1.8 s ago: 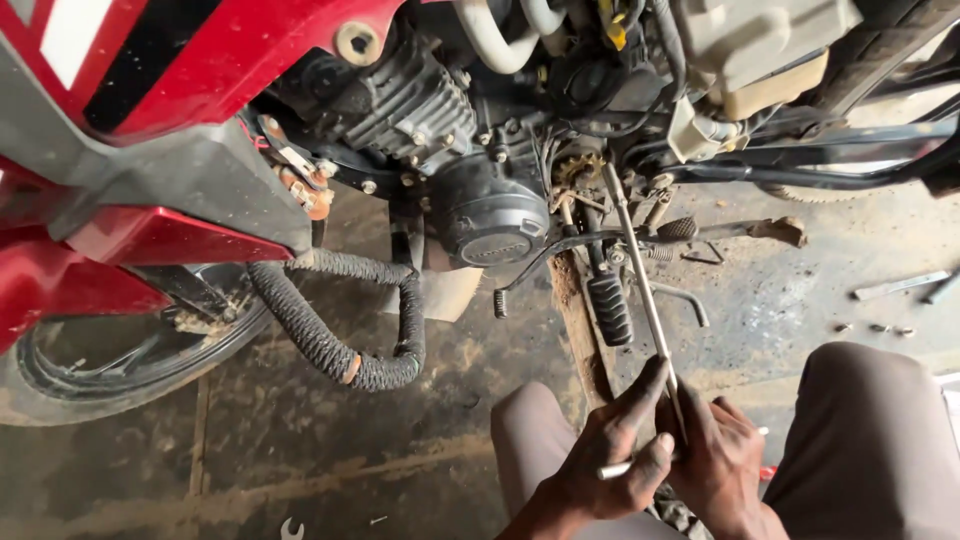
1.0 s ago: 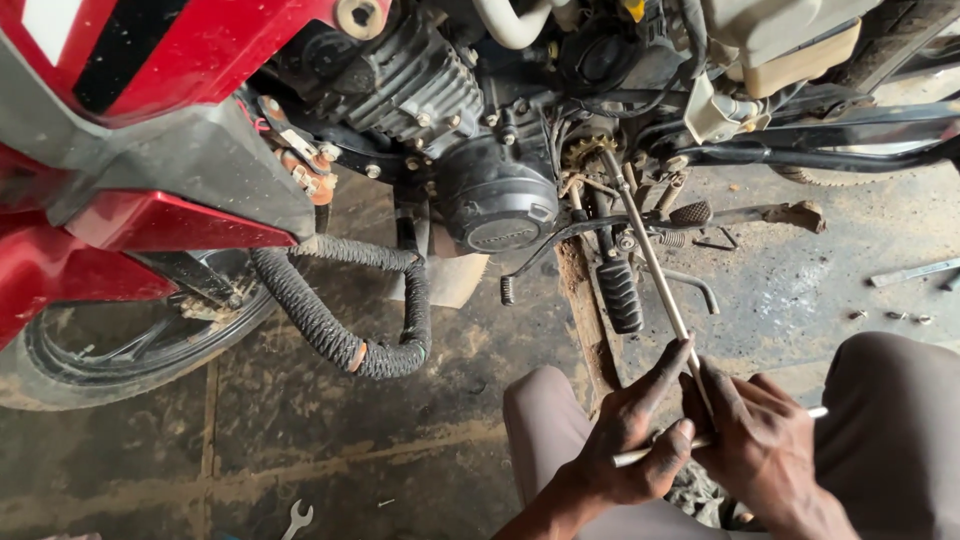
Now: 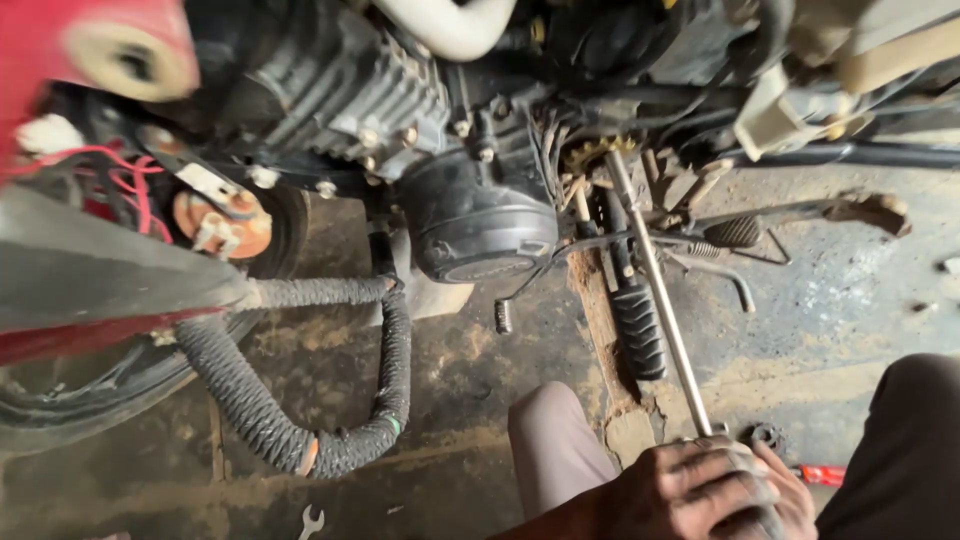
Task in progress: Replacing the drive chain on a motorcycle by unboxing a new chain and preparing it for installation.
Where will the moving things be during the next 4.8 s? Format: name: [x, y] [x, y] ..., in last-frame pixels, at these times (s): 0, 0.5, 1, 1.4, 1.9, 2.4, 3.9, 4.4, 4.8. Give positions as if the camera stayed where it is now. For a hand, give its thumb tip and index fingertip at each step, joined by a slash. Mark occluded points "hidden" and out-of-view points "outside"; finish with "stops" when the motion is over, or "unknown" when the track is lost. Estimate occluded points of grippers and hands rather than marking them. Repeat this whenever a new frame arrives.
silver T-handle socket wrench: [670, 318] [683, 326] [685, 316] [665, 325] [664, 419] [680, 417] [633, 333] [632, 351] [665, 391]
left hand: [753, 519]/[759, 497] [770, 511]/[780, 498] [783, 505]/[792, 488] outside/[772, 495] outside/[677, 489] outside/[692, 473] outside/[733, 530] outside/[708, 455] outside/[682, 469]
right hand: [769, 447]/[741, 446] [864, 476]/[840, 475] unknown

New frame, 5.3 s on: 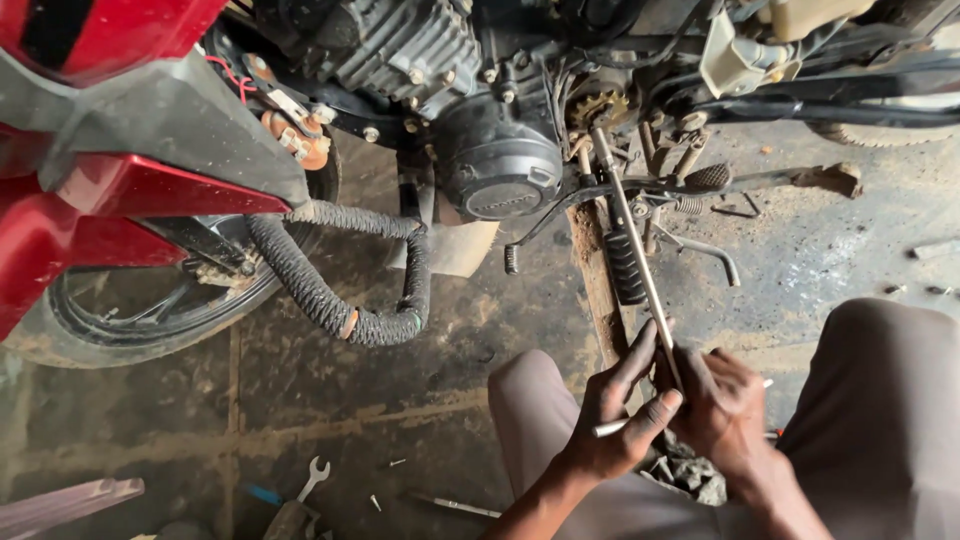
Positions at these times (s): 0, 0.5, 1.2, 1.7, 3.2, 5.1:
silver T-handle socket wrench: [645, 273] [627, 264] [619, 271] [618, 274] [667, 276] [663, 235]
left hand: [676, 396]/[655, 315] [646, 392]/[677, 339] [636, 403]/[659, 354] [628, 401]/[656, 351] [683, 416]/[681, 308] [769, 384]/[757, 391]
right hand: [669, 386]/[675, 362] [661, 410]/[665, 365] [636, 412]/[655, 367] [630, 406]/[648, 383] [684, 408]/[686, 346] unknown

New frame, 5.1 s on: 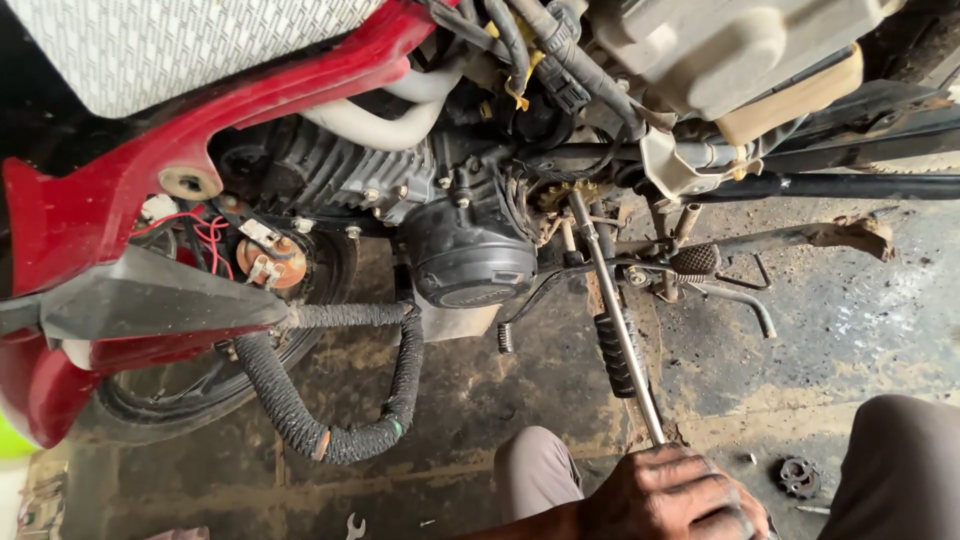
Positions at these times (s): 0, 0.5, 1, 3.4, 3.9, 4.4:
silver T-handle socket wrench: [624, 342] [671, 356] outside outside stops
left hand: [742, 527]/[734, 527] outside/[654, 460] [413, 290]/[439, 294] unknown

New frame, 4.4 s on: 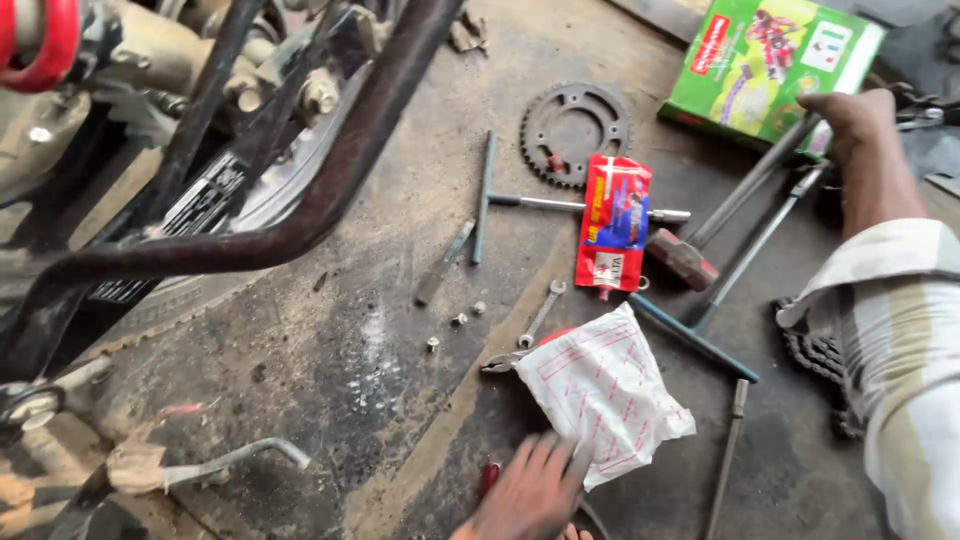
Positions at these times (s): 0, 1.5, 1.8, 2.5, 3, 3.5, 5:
green cardboard box: [771, 72] [403, 416] [342, 415] [356, 460] [334, 480] [320, 492] [346, 478]
red-handled screwdriver: [489, 477] [489, 477] [500, 521] [548, 408] [462, 421] [492, 441] [479, 420]
left hand: [575, 497]/[579, 448] [343, 411]/[325, 392] [296, 446]/[272, 413] [314, 501]/[298, 468] [334, 518]/[317, 487] outside/[297, 513] [312, 522]/[313, 503]
right hand: [798, 103]/[814, 103] [513, 538]/[484, 507] [520, 528]/[488, 510] [538, 438]/[506, 392] [469, 446]/[408, 424] [486, 474]/[445, 436] [455, 456]/[419, 420]

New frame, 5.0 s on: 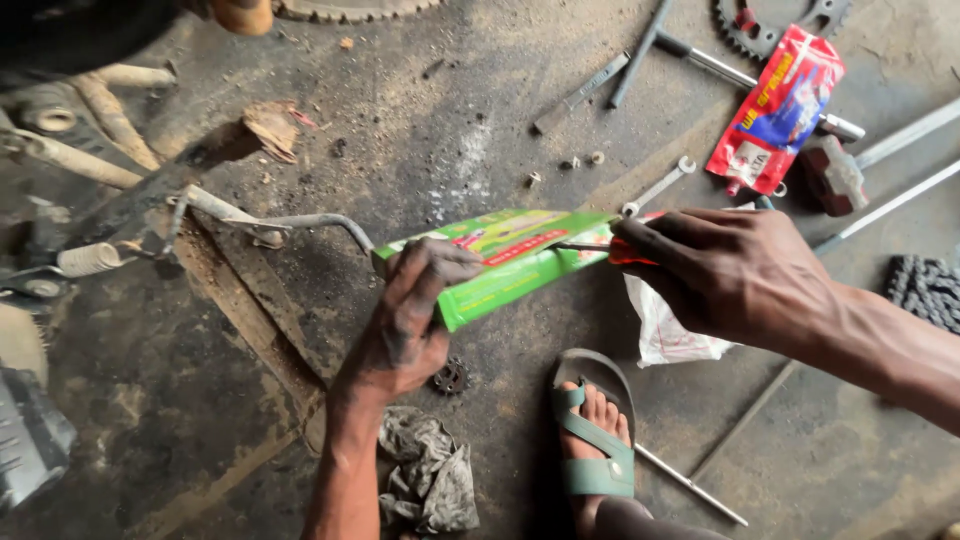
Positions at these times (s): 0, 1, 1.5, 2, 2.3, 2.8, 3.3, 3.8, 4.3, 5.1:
green cardboard box: [510, 261] [565, 248] [602, 246] [563, 252] [536, 278] [510, 293] [506, 308] [543, 328] [552, 319] [605, 374]
red-handled screwdriver: [626, 251] [737, 341] [731, 365] stops
left hand: [453, 297]/[477, 274] [459, 307]/[473, 260] [499, 312]/[501, 256] [480, 244]/[471, 248] [455, 222]/[448, 234] [476, 237]/[457, 235] [444, 231]/[441, 237] [458, 241]/[461, 239] [477, 250]/[472, 243] [477, 253]/[466, 248]
right hand: [640, 270]/[613, 221] [713, 339]/[711, 297] [582, 275]/[586, 221] [546, 290]/[529, 250] [541, 335]/[521, 311] [507, 327]/[466, 298] [478, 342]/[469, 324] [570, 348]/[537, 327] [695, 332]/[649, 328] [590, 400]/[597, 371]

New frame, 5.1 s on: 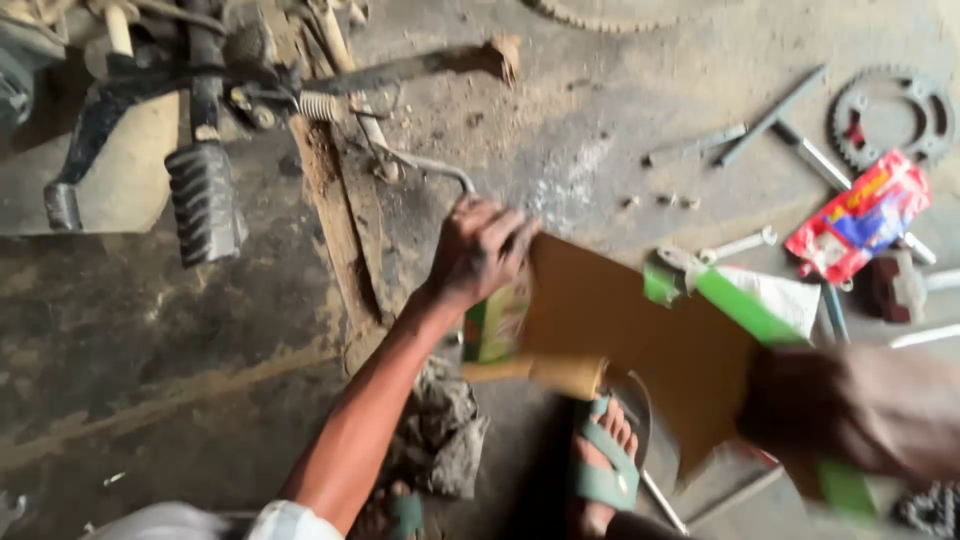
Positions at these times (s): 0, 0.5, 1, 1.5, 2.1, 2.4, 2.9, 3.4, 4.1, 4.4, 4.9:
green cardboard box: [645, 342] [690, 257] [641, 202] [648, 196] [620, 189] [596, 191] [565, 185] [565, 185] [565, 185] [565, 185] [594, 198]
white plastic bag with red print: [777, 300] [777, 300] [777, 300] [726, 309] [789, 271] [686, 180] [608, 203] [570, 189] [537, 156] [531, 156] [773, 283]
new silver drive chain: hidden hidden hidden hidden hidden hidden hidden hidden [536, 224] [536, 229] [567, 226]
left hand: [552, 225]/[541, 221] [492, 208]/[518, 184] [479, 222]/[469, 193] [627, 296]/[642, 230] [596, 281]/[591, 252] [528, 218]/[558, 217] [582, 189]/[556, 181] [551, 164]/[560, 166] [507, 158]/[512, 155] [495, 166]/[501, 182] [523, 221]/[505, 190]
right hand: [590, 420]/[604, 392] [583, 409]/[592, 383] [563, 414]/[566, 391] [708, 396]/[713, 346] [847, 298]/[836, 267] [658, 267]/[679, 244] [645, 201]/[658, 196] [625, 201]/[622, 196] [595, 155]/[595, 148] [590, 146]/[587, 140] [582, 411]/[581, 397]

